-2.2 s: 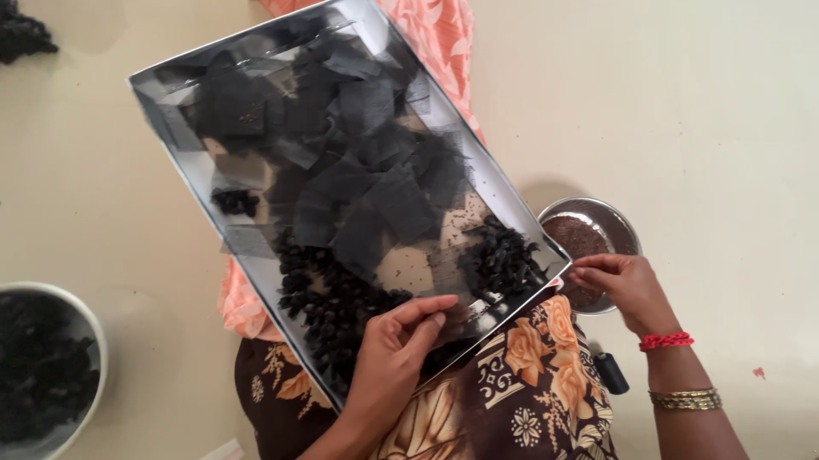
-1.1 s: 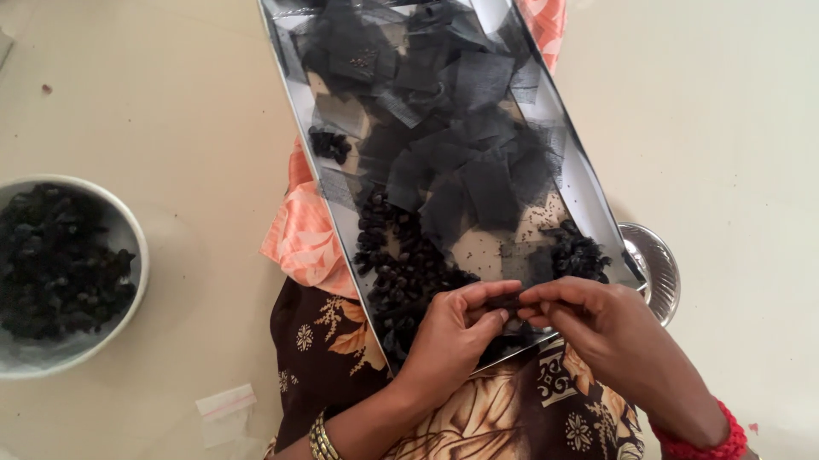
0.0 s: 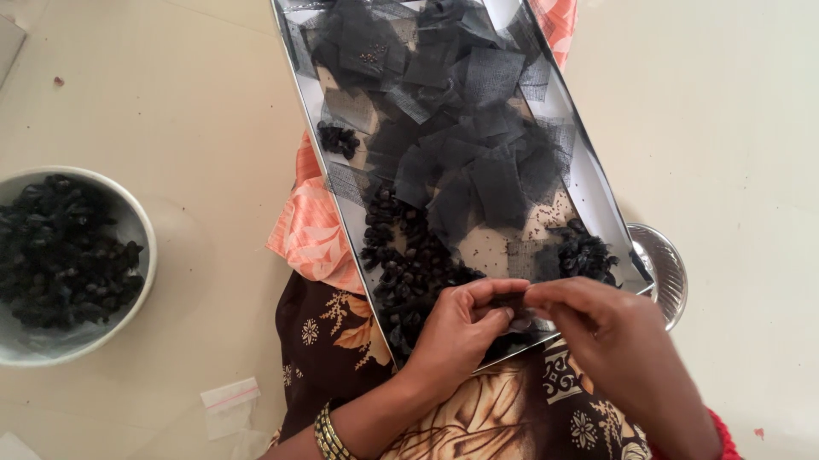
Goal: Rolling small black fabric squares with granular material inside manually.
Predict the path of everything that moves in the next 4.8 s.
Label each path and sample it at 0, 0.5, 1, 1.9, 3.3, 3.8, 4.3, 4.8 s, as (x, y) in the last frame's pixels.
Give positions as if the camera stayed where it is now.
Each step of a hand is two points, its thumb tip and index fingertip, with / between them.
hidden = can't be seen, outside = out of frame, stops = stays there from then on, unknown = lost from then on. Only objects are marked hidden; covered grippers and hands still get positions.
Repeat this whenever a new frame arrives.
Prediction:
black fabric square: (514, 308) (517, 305) (522, 306) (524, 296) stops
left hand: (509, 311)/(530, 287) (511, 311)/(529, 285) (509, 312)/(532, 286) (512, 306)/(525, 277) (519, 299)/(535, 284) (513, 286)/(513, 252) (524, 300)/(526, 296) (520, 302)/(522, 293)
right hand: (541, 308)/(533, 296) (557, 314)/(541, 296) (698, 269)/(683, 257) (545, 325)/(530, 297) (546, 307)/(539, 295) (558, 297)/(555, 288) (549, 303)/(549, 266) (547, 306)/(538, 296)

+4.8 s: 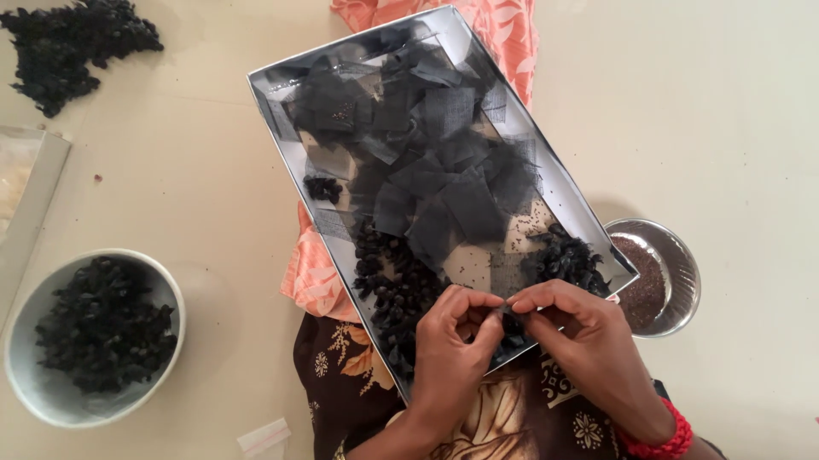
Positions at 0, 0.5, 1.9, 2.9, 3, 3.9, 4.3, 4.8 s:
black fabric square: (505, 312) (506, 310) (514, 315) (502, 322) (508, 318) (523, 311) (513, 319) (529, 321)
left hand: (498, 317)/(499, 309) (501, 319)/(497, 315) (504, 316)/(508, 310) (499, 315)/(497, 309) (504, 317)/(509, 312) (515, 325)/(518, 307) (507, 320)/(513, 312) (522, 329)/(526, 320)
right hand: (528, 318)/(518, 309) (517, 319)/(508, 292) (527, 321)/(515, 312) (513, 339)/(501, 326) (519, 329)/(511, 323) (536, 310)/(521, 303) (527, 337)/(519, 317) (539, 329)/(532, 314)

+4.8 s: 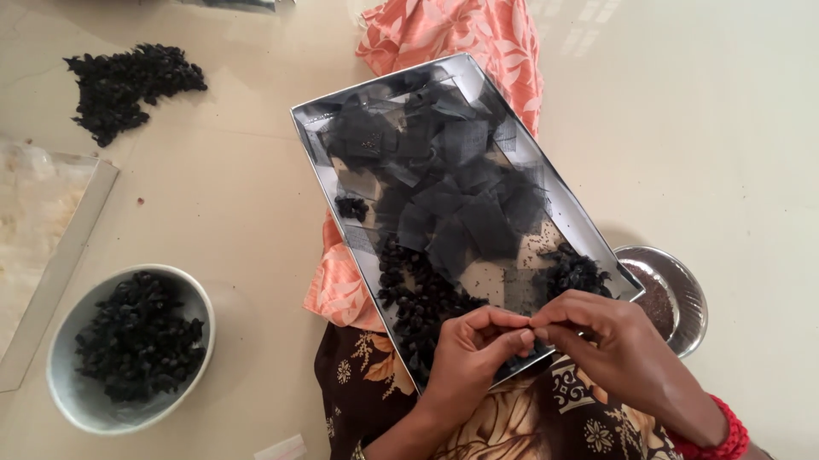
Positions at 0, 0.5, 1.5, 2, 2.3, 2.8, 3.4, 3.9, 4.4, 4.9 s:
black fabric square: (531, 327) (535, 320) (539, 328) (550, 339) (546, 341) (548, 345) (544, 350) (554, 344) hidden hidden
left hand: (524, 335)/(528, 327) (505, 314)/(521, 303) (528, 328)/(544, 330) (550, 366)/(550, 359) (534, 339)/(550, 332) (549, 366)/(553, 357) (540, 362)/(541, 350) (549, 365)/(556, 358) (496, 317)/(502, 313) (506, 308)/(496, 277)
right hand: (540, 334)/(534, 320) (549, 321)/(542, 323) (549, 346)/(541, 334) (564, 341)/(552, 345) (559, 344)/(549, 333) (559, 352)/(551, 350) (556, 358)/(544, 352) (560, 350)/(553, 347) (560, 291)/(552, 268) (556, 293)/(542, 282)

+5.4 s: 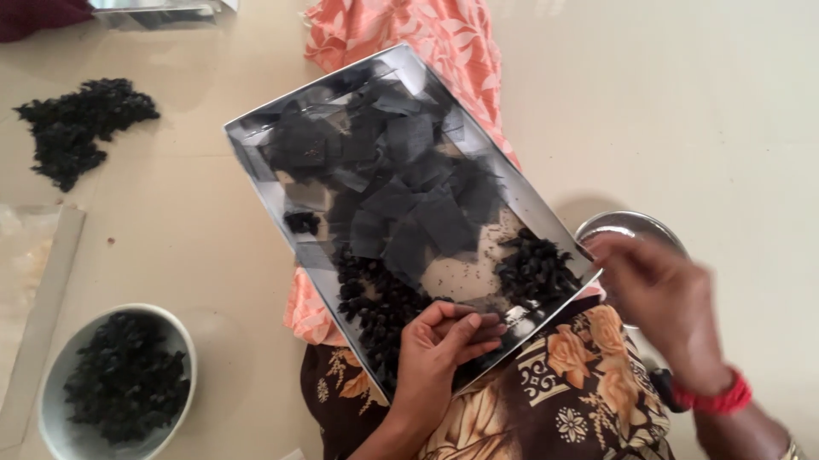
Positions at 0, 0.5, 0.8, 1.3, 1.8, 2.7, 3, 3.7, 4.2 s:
right hand: (595, 262)/(585, 246) (607, 297)/(602, 287) (604, 299)/(598, 289) (602, 303)/(602, 288) (611, 295)/(605, 290) (599, 275)/(583, 270) (484, 332)/(476, 325) (499, 330)/(488, 322) (491, 334)/(473, 324)

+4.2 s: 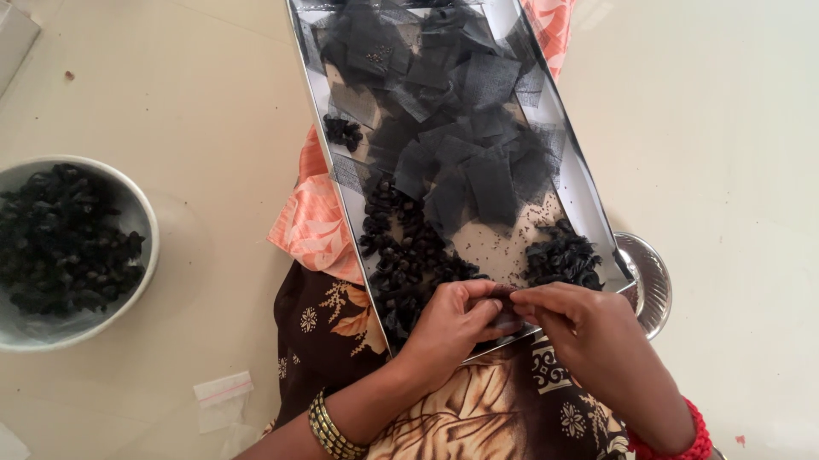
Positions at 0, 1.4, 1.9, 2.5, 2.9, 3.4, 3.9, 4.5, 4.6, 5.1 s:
black fabric square: (505, 308) (514, 305) (520, 303) (517, 303) (525, 299) (532, 305) stops
left hand: (501, 301)/(522, 302) (503, 297)/(524, 292) (503, 296)/(524, 292) (506, 297)/(524, 300) (512, 293)/(526, 283) (520, 302)/(528, 296) (540, 328)/(538, 290) (538, 320)/(537, 291) (530, 314)/(532, 296) (526, 314)/(533, 306)
right hand: (538, 313)/(520, 297) (671, 290)/(673, 288) (534, 336)/(527, 303) (541, 314)/(532, 302) (549, 312)/(541, 301) (557, 315)/(548, 302) (558, 312)/(549, 301) (557, 317)/(548, 305) (552, 317)/(545, 307) (545, 318)/(541, 288)

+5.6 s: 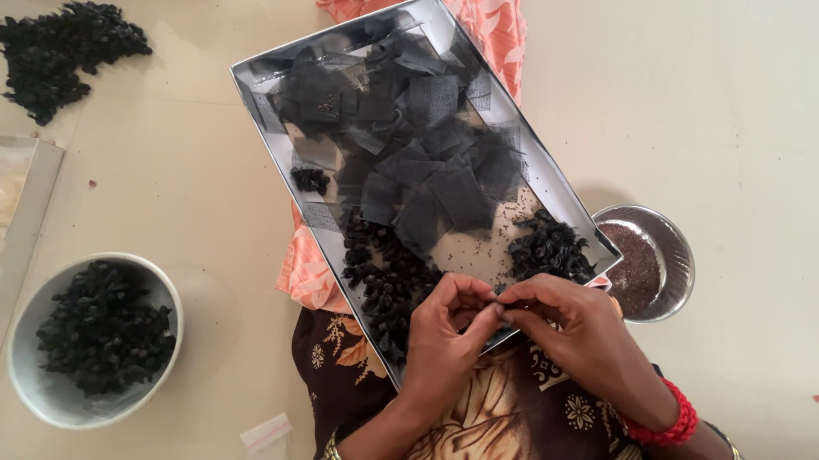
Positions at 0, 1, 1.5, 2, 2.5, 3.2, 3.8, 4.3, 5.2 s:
black fabric square: (499, 302) (512, 314) (507, 312) (524, 310) (511, 318) (518, 316) (515, 323) (520, 318) (522, 324)
left hand: (496, 306)/(490, 295) (503, 313)/(504, 309) (500, 315)/(498, 309) (514, 325)/(518, 309) (504, 320)/(503, 311) (516, 328)/(513, 318) (506, 322)/(512, 317) (518, 336)/(517, 325) (516, 334)/(515, 330)
right hand: (513, 317)/(506, 299) (522, 314)/(509, 309) (518, 312)/(500, 301) (533, 304)/(525, 300) (522, 327)/(511, 314) (528, 316)/(518, 314) (529, 337)/(521, 320) (532, 315)/(522, 317) (532, 321)/(522, 320)

